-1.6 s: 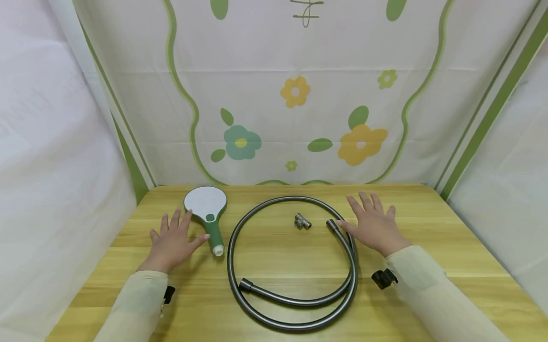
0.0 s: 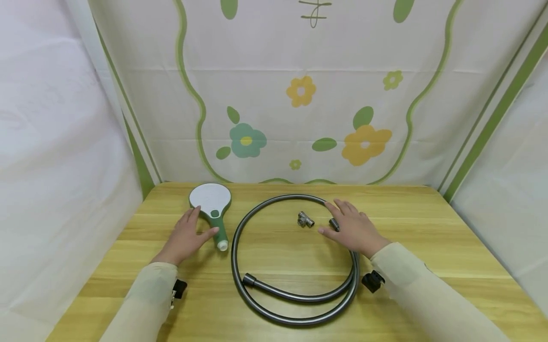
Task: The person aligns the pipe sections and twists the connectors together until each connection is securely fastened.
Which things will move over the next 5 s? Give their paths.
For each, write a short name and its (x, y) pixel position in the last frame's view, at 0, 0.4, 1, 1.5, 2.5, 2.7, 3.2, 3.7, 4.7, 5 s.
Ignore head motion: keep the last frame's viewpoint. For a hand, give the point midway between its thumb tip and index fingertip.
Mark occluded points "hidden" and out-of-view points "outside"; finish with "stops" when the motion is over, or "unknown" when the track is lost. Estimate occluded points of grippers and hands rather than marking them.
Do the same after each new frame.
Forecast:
right hand: (324, 217) (320, 220) (312, 223) (300, 227) (286, 231) (283, 235) (278, 244) (271, 255) (258, 275) (255, 281)

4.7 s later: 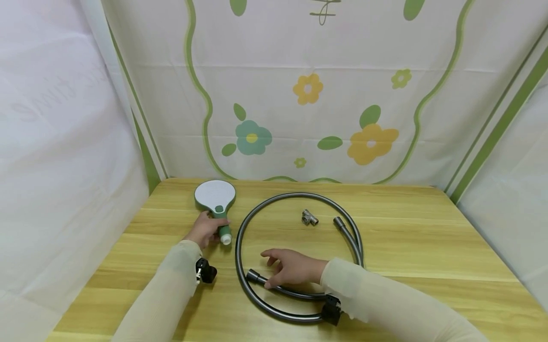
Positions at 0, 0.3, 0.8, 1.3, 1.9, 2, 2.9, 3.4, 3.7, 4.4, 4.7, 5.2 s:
green and white shower head: (218, 202) (217, 203) (217, 203) (217, 203) (216, 202) (216, 202) (219, 196) (216, 193) (215, 193) (218, 191) stops
coiled metal shower hose: (297, 295) (297, 295) (297, 295) (297, 295) (296, 296) (296, 296) (296, 293) (296, 292) (295, 292) (294, 289) (293, 287) (292, 279)
left hand: (217, 218) (216, 218) (216, 218) (216, 218) (222, 219) (222, 219) (226, 214) (223, 211) (221, 210) (223, 209) stops
right hand: (262, 272) (259, 278) (258, 284) (259, 288) (259, 287) (259, 286) (258, 281) (253, 277) (251, 274) (252, 272) (252, 270) (252, 259)

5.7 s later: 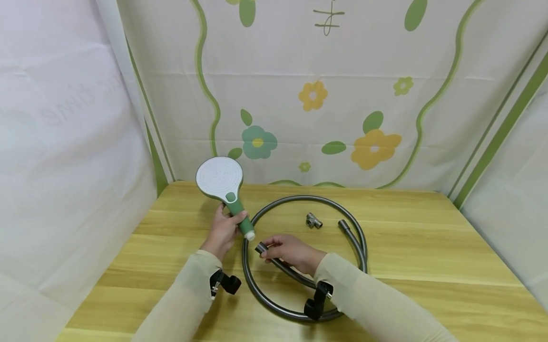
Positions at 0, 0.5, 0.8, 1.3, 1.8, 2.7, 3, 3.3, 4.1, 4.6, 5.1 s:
right hand: (259, 254) (258, 252) (259, 250) (259, 247) stops

